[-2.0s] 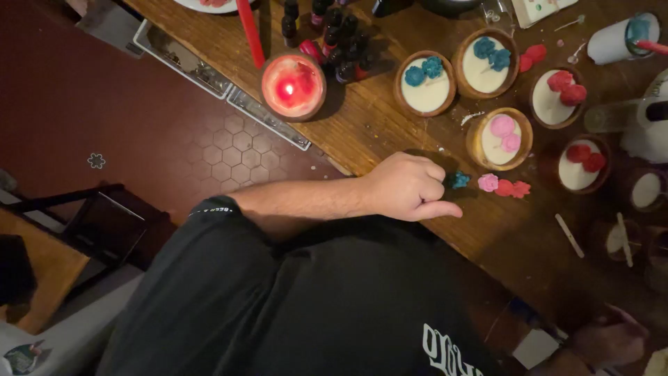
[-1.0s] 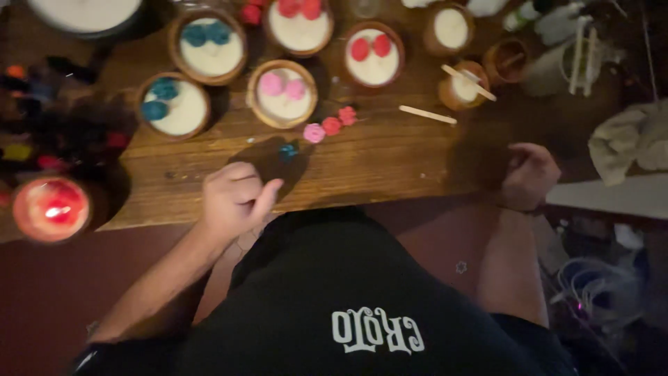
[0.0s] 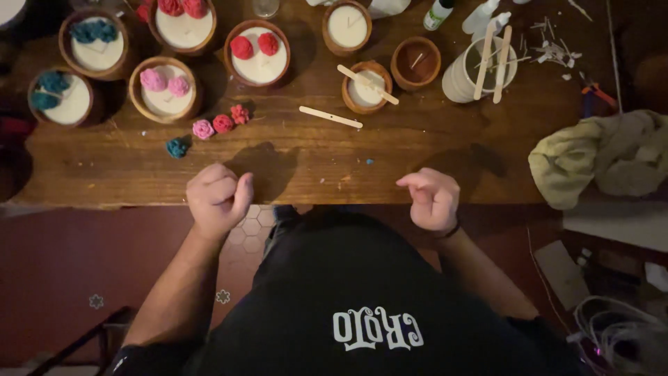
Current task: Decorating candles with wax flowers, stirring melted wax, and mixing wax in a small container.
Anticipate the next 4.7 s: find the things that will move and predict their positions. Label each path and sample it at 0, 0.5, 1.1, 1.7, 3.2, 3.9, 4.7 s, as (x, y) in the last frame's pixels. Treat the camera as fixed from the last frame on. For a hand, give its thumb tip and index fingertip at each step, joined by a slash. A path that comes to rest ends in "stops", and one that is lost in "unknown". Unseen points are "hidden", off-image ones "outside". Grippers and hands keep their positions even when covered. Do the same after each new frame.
left hand: (249, 174)/(235, 201) (259, 166)/(243, 190) stops
right hand: (420, 198)/(399, 184) (421, 211)/(396, 196) (412, 215)/(393, 196) (397, 215)/(390, 194) stops

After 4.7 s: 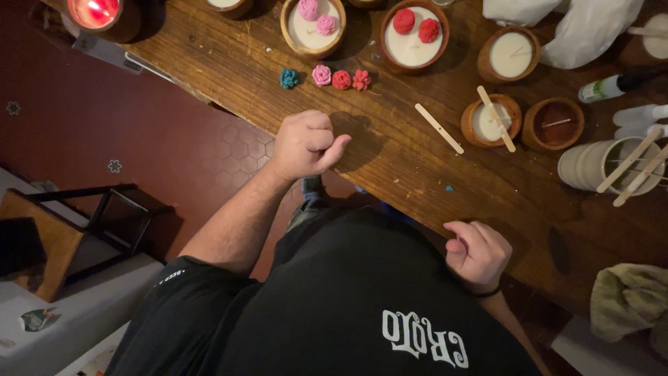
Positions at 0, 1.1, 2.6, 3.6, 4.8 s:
red spiky wax flower: (361, 79) (361, 79) (361, 79) (361, 79) (445, 77)
left hand: (347, 137)/(318, 152) (347, 137)/(319, 152) (347, 137)/(319, 153) (350, 129)/(327, 140) (443, 86)/(450, 73)

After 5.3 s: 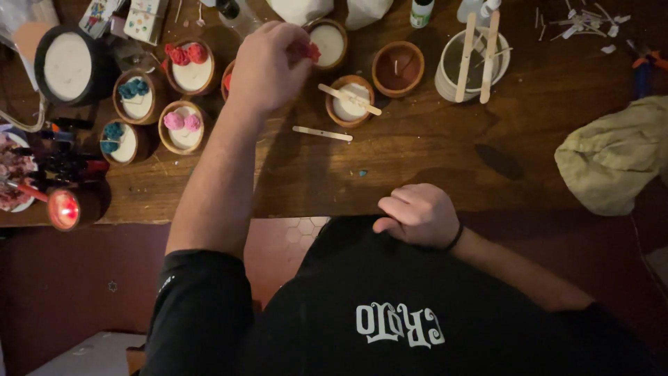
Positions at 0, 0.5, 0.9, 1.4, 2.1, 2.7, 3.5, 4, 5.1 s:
red spiky wax flower: (311, 52) (314, 50) (314, 50) (314, 49) (313, 50) (314, 49) (297, 182) (275, 196) hidden
small white candle in wooden cup: (326, 44) (326, 44) (326, 44) (326, 44) (326, 44) (326, 44) (326, 44) (326, 44) (285, 68)
left hand: (301, 61)/(307, 45) (304, 57)/(312, 48) (303, 56)/(311, 43) (301, 55)/(311, 44) (292, 59)/(302, 39) (315, 56)/(307, 45) (301, 190)/(298, 173) (283, 205)/(274, 189) outside
right hand: (374, 227)/(397, 216) (374, 227)/(393, 213) (374, 226)/(394, 213) (374, 227)/(392, 214) (374, 227)/(391, 213) (375, 227)/(390, 212) (376, 228)/(382, 205) (361, 157)/(363, 144) (291, 90)/(264, 31)

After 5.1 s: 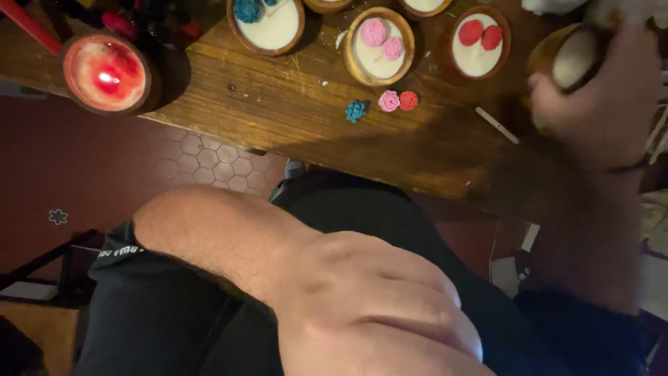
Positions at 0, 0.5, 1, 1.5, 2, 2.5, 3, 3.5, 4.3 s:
red spiky wax flower: hidden (369, 158) (382, 170) (393, 180) (402, 188) (427, 204) (386, 208) (267, 185) (200, 160)
small white candle in wooden cup: (573, 61) (448, 132) (440, 132) stops
left hand: outside/(480, 374) (376, 180)/(379, 140) (418, 348)/(463, 346) (400, 349)/(461, 351) (405, 199)/(414, 173) (426, 216)/(429, 192) (398, 231)/(390, 208) (263, 212)/(247, 183) (215, 174)/(205, 140)
right hand: (540, 79)/(615, 20) (426, 155)/(459, 99) (420, 158)/(469, 100) (461, 175)/(498, 143) (420, 208)/(429, 189) (425, 204)/(421, 186) (393, 196)/(381, 181) (291, 180)/(288, 160) (198, 164)/(191, 160)

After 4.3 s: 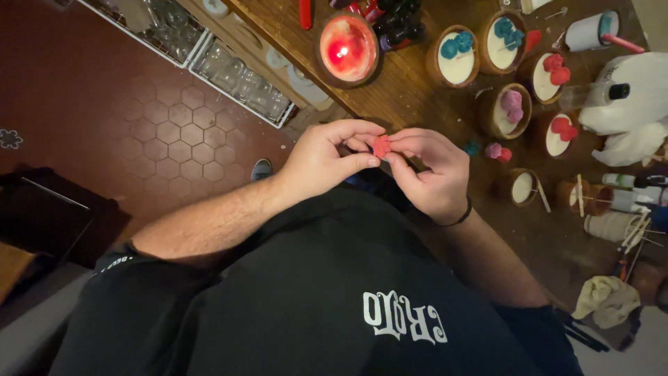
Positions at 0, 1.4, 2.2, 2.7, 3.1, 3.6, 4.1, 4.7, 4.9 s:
red spiky wax flower: (381, 146) (378, 46) (484, 245) (527, 259) (522, 257) (515, 254) (520, 254) (524, 254) (526, 256)
small white candle in wooden cup: (522, 187) (522, 187) (522, 187) (517, 186) outside outside outside (641, 189) (589, 183)
left hand: (379, 162)/(381, 131) (324, 163)/(323, 151) (460, 214)/(475, 190) (489, 206)/(531, 160) (624, 297)/outside outside outside (602, 212)/(664, 169) (567, 202)/(609, 159)
right hand: (384, 149)/(389, 144) (395, 40)/(389, 44) (491, 254)/(489, 246) (528, 261)/(534, 261) (542, 257)/(534, 250) (517, 258)/(520, 254) (523, 259)/(524, 254) (521, 252)/(534, 255) (523, 253)/(535, 256)

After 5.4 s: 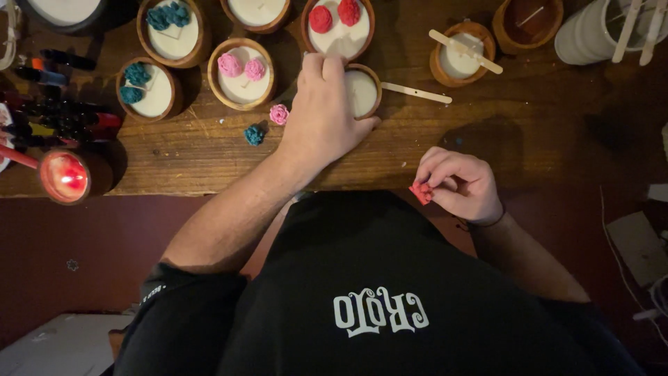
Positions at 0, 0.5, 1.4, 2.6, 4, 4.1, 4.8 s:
red spiky wax flower: (422, 192) (421, 191) hidden (438, 362) (330, 141) (294, 134) (92, 154)
small white candle in wooden cup: (357, 92) (358, 100) (405, 225) (319, 167) (318, 146) (318, 146) hidden
left hand: (377, 127)/(342, 69) (381, 135)/(341, 72) (423, 303)/(398, 166) (346, 207)/(291, 137) (266, 191)/(249, 160) (236, 197)/(221, 173) (140, 246)/(128, 232)
right hand: (423, 188)/(432, 187) (422, 187)/(431, 187) (401, 241)/(417, 179) (471, 362)/(482, 372) (349, 146)/(331, 127) (315, 137)/(291, 118) (96, 153)/(84, 149)

